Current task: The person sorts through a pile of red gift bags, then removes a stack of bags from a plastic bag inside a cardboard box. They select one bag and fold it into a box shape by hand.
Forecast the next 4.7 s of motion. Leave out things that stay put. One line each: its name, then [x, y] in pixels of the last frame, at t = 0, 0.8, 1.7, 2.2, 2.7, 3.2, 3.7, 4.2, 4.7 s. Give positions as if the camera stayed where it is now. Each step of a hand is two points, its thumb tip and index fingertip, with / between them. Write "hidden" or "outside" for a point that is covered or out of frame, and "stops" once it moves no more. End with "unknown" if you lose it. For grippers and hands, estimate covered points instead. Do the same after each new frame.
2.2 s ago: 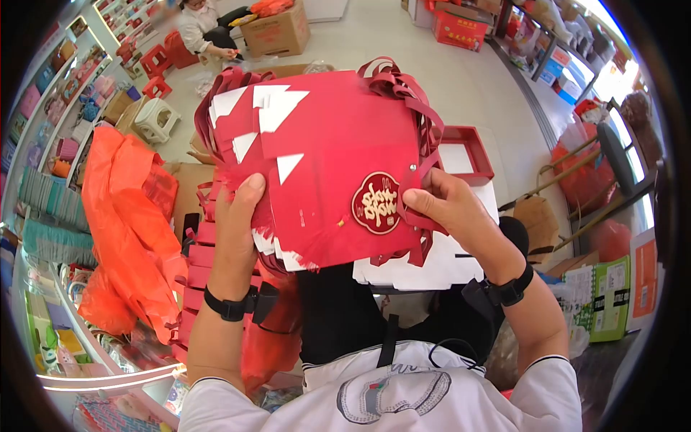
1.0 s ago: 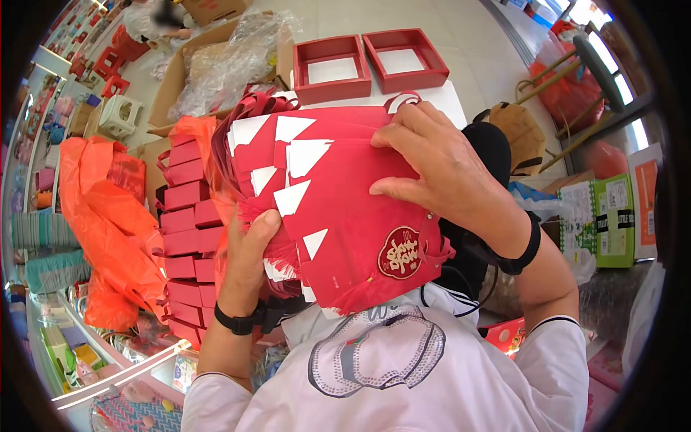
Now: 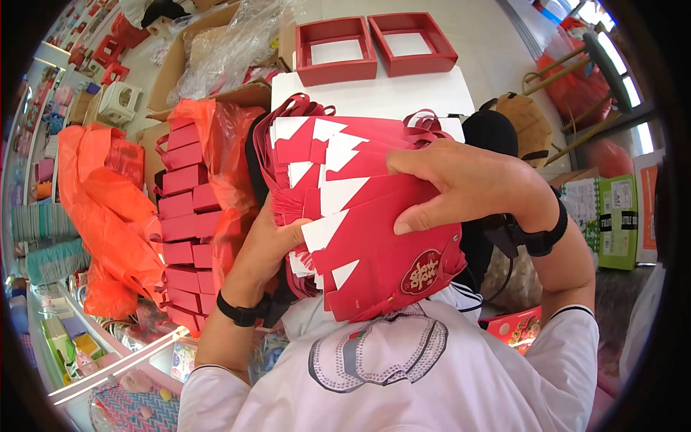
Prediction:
stack of flat red gift bags: [345, 178] [201, 120] [239, 77] stops
red gift bag with gold emblem: [394, 265] [458, 84] [397, 113] [383, 117] [381, 144] [378, 150] [402, 132] [412, 190] [418, 203]
red gift bag with gold emblem: hidden [429, 60] [371, 84] [397, 95] [463, 143] [459, 139] [454, 133] [445, 124] [445, 124]
left hand: [319, 218]/[307, 179] [130, 166]/[146, 147] [160, 63]/[159, 74] [306, 108]/[295, 89] [321, 124]/[303, 100] [324, 114]/[320, 93] [347, 101]/[319, 73] [359, 167]/[344, 161] [376, 189]/[356, 154]
right hand: [403, 229]/[408, 187] [522, 39]/[490, 25] [448, 75]/[432, 73] [454, 83]/[427, 80] [468, 129]/[457, 121] [429, 123]/[416, 115] [451, 110]/[430, 98] [460, 117]/[442, 134] [444, 128]/[428, 143]

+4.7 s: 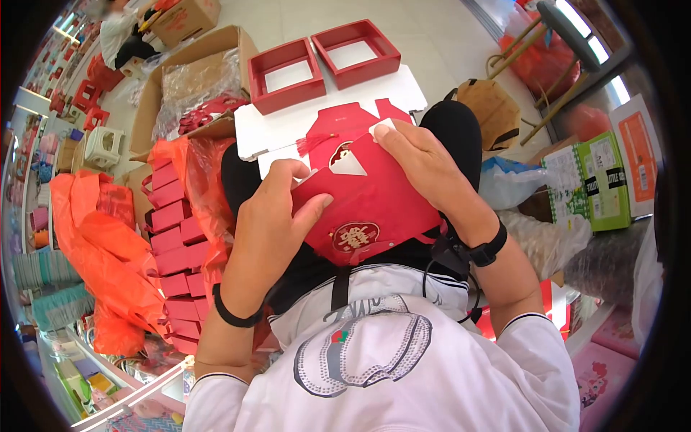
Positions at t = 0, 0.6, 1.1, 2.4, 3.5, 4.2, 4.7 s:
red gift bag with gold emblem: [367, 205] [355, 203] [348, 233] [320, 211] [305, 126] [320, 132] [322, 133]
left hand: [324, 199]/[300, 171] [333, 199]/[331, 194] [330, 204]/[332, 208] [285, 197]/[306, 184] [270, 126]/[247, 100] [269, 124]/[274, 103] [280, 136]/[270, 103]
right hand: [380, 130]/[370, 147] [352, 131]/[355, 122] [355, 235]/[360, 157] [351, 228]/[340, 183] [351, 102]/[346, 78] [356, 95]/[349, 78] [376, 91]/[346, 75]

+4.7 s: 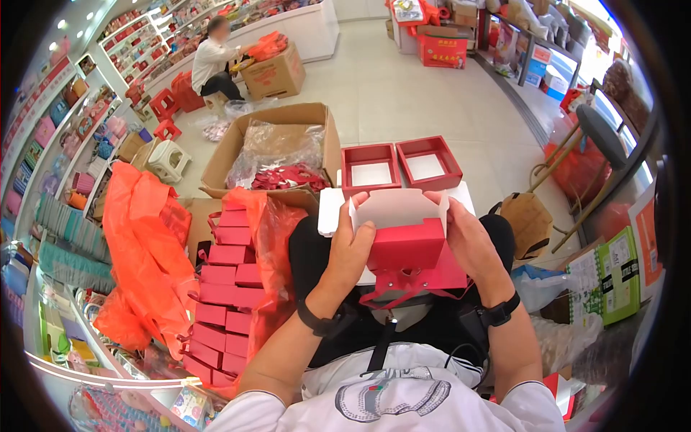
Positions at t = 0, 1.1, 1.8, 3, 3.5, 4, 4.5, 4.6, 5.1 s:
red gift bag with gold emblem: [402, 232] [404, 236] [404, 242] [463, 212] [445, 232] [446, 244] [461, 235] [462, 234] [470, 217]
red box tray with white base: [370, 170] [370, 170] [370, 170] [370, 170] [370, 170] [370, 170] [372, 171] [371, 169] [367, 241]
left hand: [369, 226]/[365, 198] [374, 214]/[378, 196] [384, 226]/[386, 217] [381, 212]/[369, 185] [411, 215]/[404, 201] [452, 251]/[463, 215] [349, 194]/[354, 174] [351, 191]/[354, 175] [324, 291]/[327, 275]
right hand: [446, 210]/[427, 193] [436, 206]/[423, 197] [423, 225]/[419, 216] [496, 209]/[476, 198] [480, 216]/[464, 210] [471, 226]/[454, 224] [489, 223]/[472, 218] [491, 221]/[473, 216] [503, 208]/[489, 204]

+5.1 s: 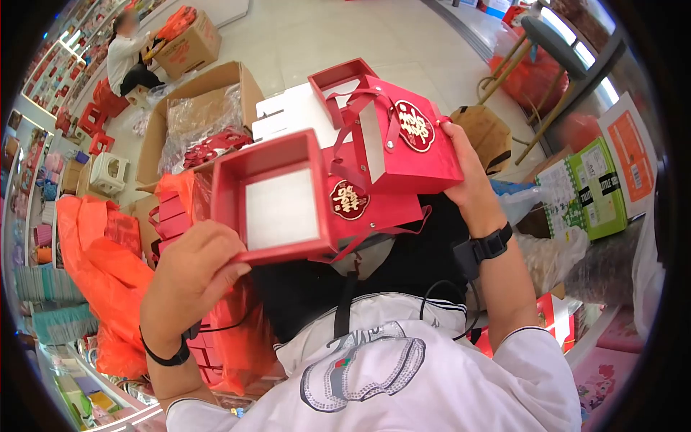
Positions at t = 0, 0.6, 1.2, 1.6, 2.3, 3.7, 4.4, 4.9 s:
red gift bag with gold emblem: [408, 138] [385, 159] [385, 167] [379, 170] [344, 187] [230, 250] [185, 252] [188, 255]
red gift bag with gold emblem: [367, 203] [367, 203] [367, 203] [367, 203] [367, 203] [367, 203] [367, 203] [356, 194]
red box tray with white base: [274, 199] [283, 183] [295, 190] [295, 187] [287, 204] [218, 270] hidden hidden
left hand: [242, 270]/[236, 252] [264, 247]/[257, 239] [277, 249]/[271, 240] [276, 239]/[271, 235] [282, 212]/[264, 179] [183, 236]/[198, 213] [163, 261]/[170, 265] [297, 216]/[290, 206]
right hand: [446, 122]/[428, 120] [429, 125]/[410, 127] [427, 130]/[405, 134] [423, 132]/[400, 139] [400, 143]/[381, 147] [250, 189]/[249, 194] [414, 161]/[418, 163] [410, 183]/[420, 186]

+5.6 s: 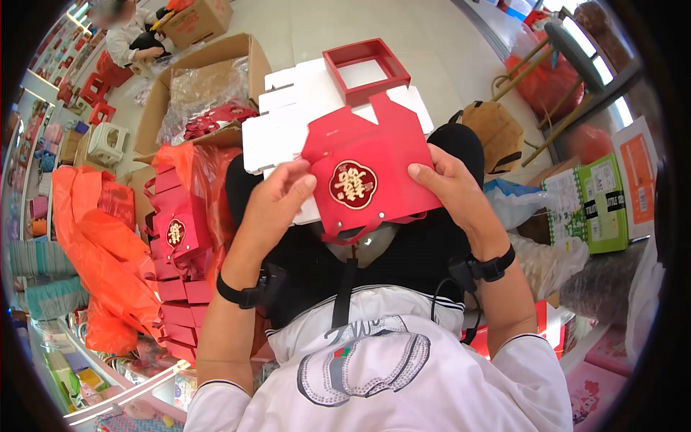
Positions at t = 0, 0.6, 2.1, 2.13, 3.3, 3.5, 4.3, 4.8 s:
red gift bag with gold emblem: [369, 171] [345, 184] [343, 242] [343, 239] [306, 116] [310, 130] [328, 149] [323, 152]
left hand: [313, 177]/[310, 164] [311, 175]/[303, 145] [334, 216]/[336, 207] [328, 205]/[329, 192] [330, 169]/[316, 131] [266, 143]/[275, 123] [289, 126]/[278, 103] [288, 141]/[276, 102]
right hand: [412, 164]/[399, 151] [396, 162]/[383, 153] [351, 245]/[354, 215] [355, 234]/[354, 210] [329, 212]/[322, 147] [387, 119]/[411, 65] [381, 106]/[367, 87] [383, 101]/[353, 92]

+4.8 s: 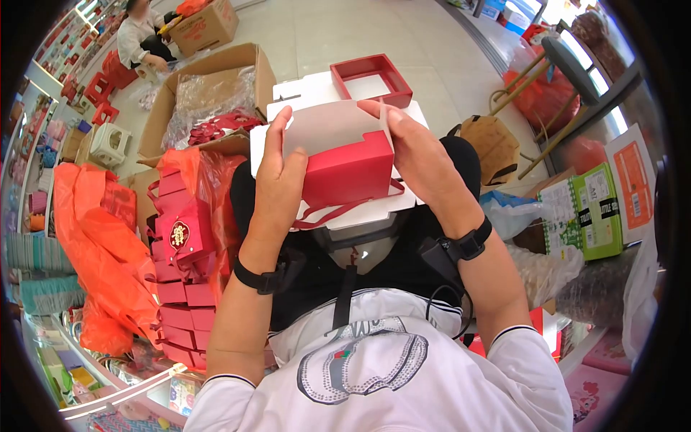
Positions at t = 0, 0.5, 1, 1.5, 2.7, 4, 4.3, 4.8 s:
red gift bag with gold emblem: [340, 157] [340, 164] [339, 169] [342, 172] [359, 135] [436, 144] [416, 140] [394, 151]
red box tray with white base: [370, 83] [370, 83] [370, 83] [370, 83] [370, 83] [312, 102] [317, 179] [292, 158]
left hand: [301, 147]/[289, 111] [307, 145]/[307, 116] [306, 147]/[313, 127] [295, 142]/[313, 140] [374, 189]/[381, 140] [279, 155]/[287, 125] [278, 235]/[300, 203] [272, 219]/[285, 191]
right hand: [391, 114]/[362, 105] [364, 149]/[358, 126] [366, 127]/[355, 126] [367, 128]/[356, 133] [431, 112]/[400, 110] [473, 132]/[455, 127] [456, 118]/[438, 120] [433, 115]/[414, 114]

